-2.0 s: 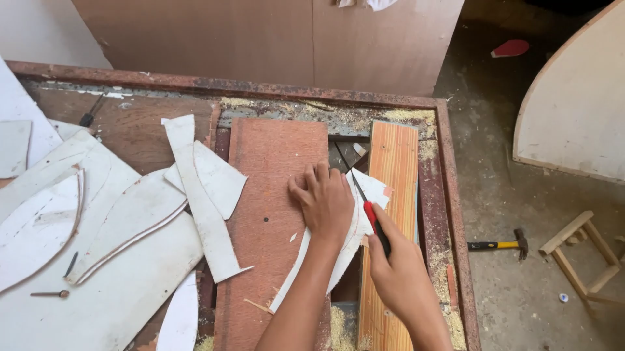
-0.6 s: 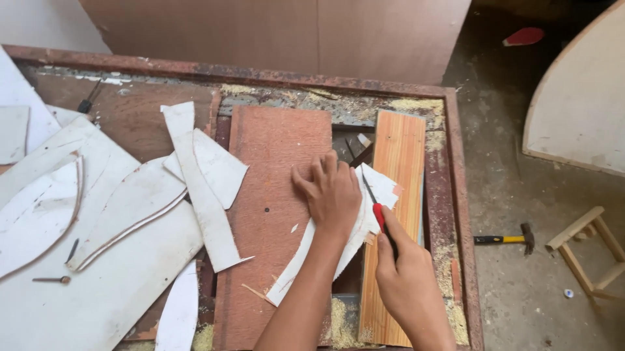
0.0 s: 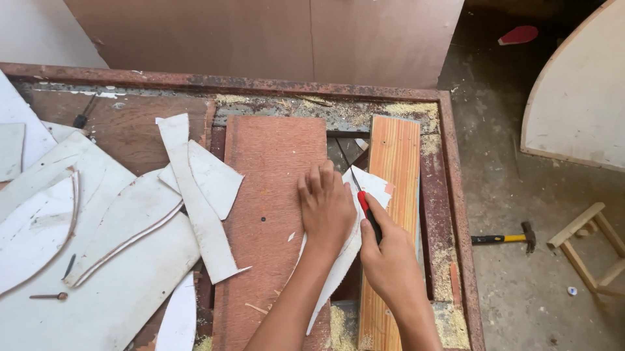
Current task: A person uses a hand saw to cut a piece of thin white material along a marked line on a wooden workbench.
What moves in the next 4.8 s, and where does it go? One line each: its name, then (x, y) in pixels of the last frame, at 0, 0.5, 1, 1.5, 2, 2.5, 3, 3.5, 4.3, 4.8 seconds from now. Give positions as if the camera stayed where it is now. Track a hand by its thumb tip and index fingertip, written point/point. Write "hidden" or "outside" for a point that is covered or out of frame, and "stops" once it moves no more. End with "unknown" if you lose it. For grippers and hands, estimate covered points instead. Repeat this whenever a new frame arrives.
hand saw with red and black handle: (362, 197) (384, 238) (367, 211) (358, 183) (376, 225) (354, 185) (374, 225) (362, 186) (358, 195) (375, 226)
right hand: (365, 222)/(364, 194) (394, 278)/(389, 234) (368, 239)/(368, 207) (362, 199)/(360, 176) (381, 254)/(381, 222) (360, 205)/(357, 183) (379, 256)/(375, 221) (367, 197)/(366, 174) (362, 210)/(364, 187) (380, 252)/(379, 221)

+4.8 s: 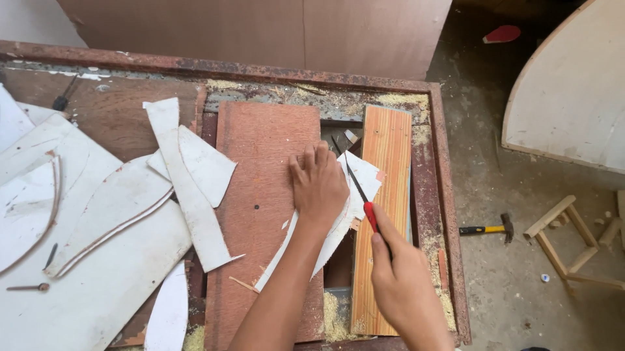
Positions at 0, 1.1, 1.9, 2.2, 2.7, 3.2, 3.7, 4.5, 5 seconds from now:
hand saw with red and black handle: (369, 209) (350, 173) (356, 179) (357, 185) (385, 221) (454, 222) (469, 220) (392, 249) (402, 248)
curved white board piece with marked line: (330, 216) (333, 219) (336, 222) (335, 226) (337, 234) (329, 215) (337, 199) (326, 205) (328, 206)
left hand: (339, 166)/(333, 163) (340, 166)/(330, 161) (344, 175)/(336, 169) (346, 180)/(333, 169) (332, 176)/(331, 183) (355, 203)/(307, 156) (345, 176)/(362, 163) (321, 169)/(315, 139) (325, 175)/(321, 149)
right hand: (374, 233)/(373, 205) (356, 189)/(353, 168) (359, 205)/(347, 188) (350, 223)/(339, 210) (394, 280)/(379, 270) (452, 275)/(448, 268) (465, 272)/(460, 265) (412, 295)/(409, 252) (416, 301)/(406, 246)

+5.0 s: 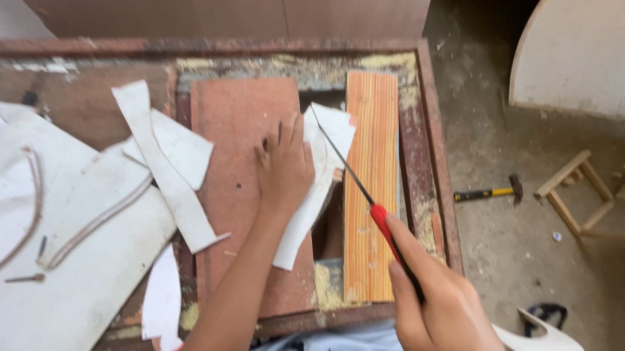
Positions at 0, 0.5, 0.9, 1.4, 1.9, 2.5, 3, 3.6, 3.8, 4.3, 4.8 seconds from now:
hand saw with red and black handle: (378, 212) (328, 154) (322, 137) (320, 137) (328, 130) (325, 139) (328, 139) (303, 117) (331, 132) (458, 191) (425, 212)
left hand: (306, 146)/(300, 118) (311, 145)/(300, 112) (311, 145)/(301, 112) (313, 149)/(307, 114) (319, 153)/(313, 120) (313, 145)/(310, 112) (318, 154)/(315, 121) (323, 157)/(314, 118) (324, 159)/(320, 124) (327, 155)/(309, 121) (303, 145)/(300, 128)
right hand: (394, 264)/(383, 208) (333, 184)/(332, 152) (329, 161)/(325, 133) (327, 163)/(327, 132) (330, 142)/(333, 124) (330, 166)/(318, 144) (335, 170)/(328, 145) (317, 146)/(303, 124) (347, 166)/(346, 131) (475, 258)/(495, 212) unknown

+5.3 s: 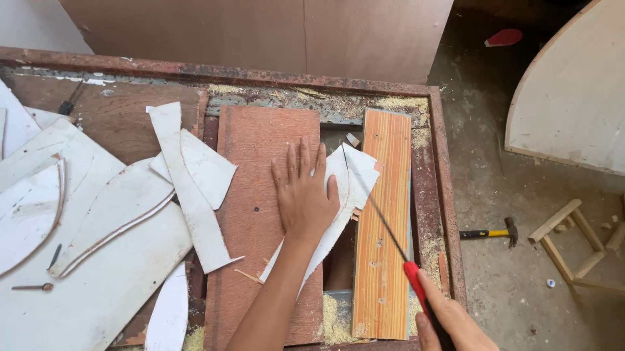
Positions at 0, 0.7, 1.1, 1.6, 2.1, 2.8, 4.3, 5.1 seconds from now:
hand saw with red and black handle: (411, 269) (400, 275) (393, 251) (380, 235) (365, 208) (357, 195) (397, 267) (399, 276)
right hand: (415, 317)/(418, 264) (419, 326)/(399, 273) (403, 296)/(394, 245) (383, 272)/(378, 225) (370, 237)/(364, 206) (361, 220)/(361, 194) (421, 315)/(409, 275) (419, 325)/(409, 277)

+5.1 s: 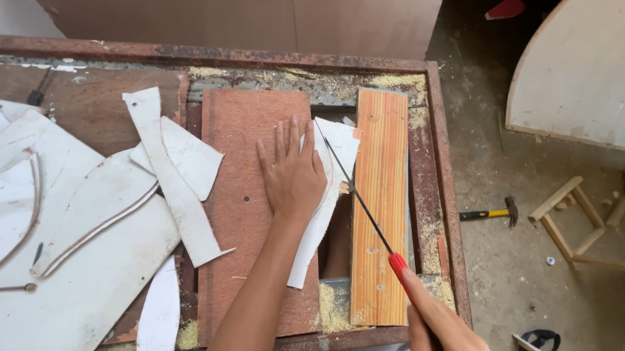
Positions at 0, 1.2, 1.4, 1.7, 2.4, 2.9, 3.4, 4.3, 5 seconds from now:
hand saw with red and black handle: (396, 260) (385, 245) (374, 237) (362, 224) (376, 221) (358, 209) (370, 228) (366, 232) (370, 240)
right hand: (417, 310)/(407, 261) (400, 287)/(392, 249) (389, 280)/(383, 243) (370, 267)/(368, 224) (386, 269)/(383, 225) (368, 255)/(363, 214) (376, 269)/(373, 226) (369, 274)/(366, 229) (372, 286)/(374, 240)

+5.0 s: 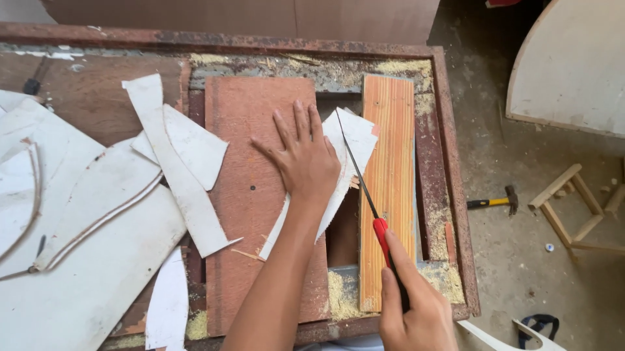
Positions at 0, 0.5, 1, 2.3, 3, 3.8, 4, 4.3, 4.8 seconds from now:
hand saw with red and black handle: (380, 225) (356, 169) (355, 160) (389, 210) (394, 210) (389, 201) (360, 170) (381, 197) (373, 172)
curved white board piece with marked line: (325, 181) (324, 182) (326, 182) (335, 174) (338, 170) (336, 176) (334, 175) (338, 181) (343, 174)
left hand: (326, 141)/(310, 105) (322, 141)/(309, 107) (349, 192)/(319, 131) (353, 183)/(324, 119) (355, 185)/(328, 119) (356, 184)/(327, 119) (357, 184)/(327, 120) (355, 186)/(325, 124) (354, 190)/(329, 124)
right hand: (383, 271)/(385, 225) (356, 197)/(355, 165) (361, 191)/(358, 157) (400, 249)/(391, 209) (403, 252)/(392, 205) (391, 219)/(380, 183) (369, 200)/(364, 169) (389, 219)/(379, 188) (385, 197)/(379, 167)

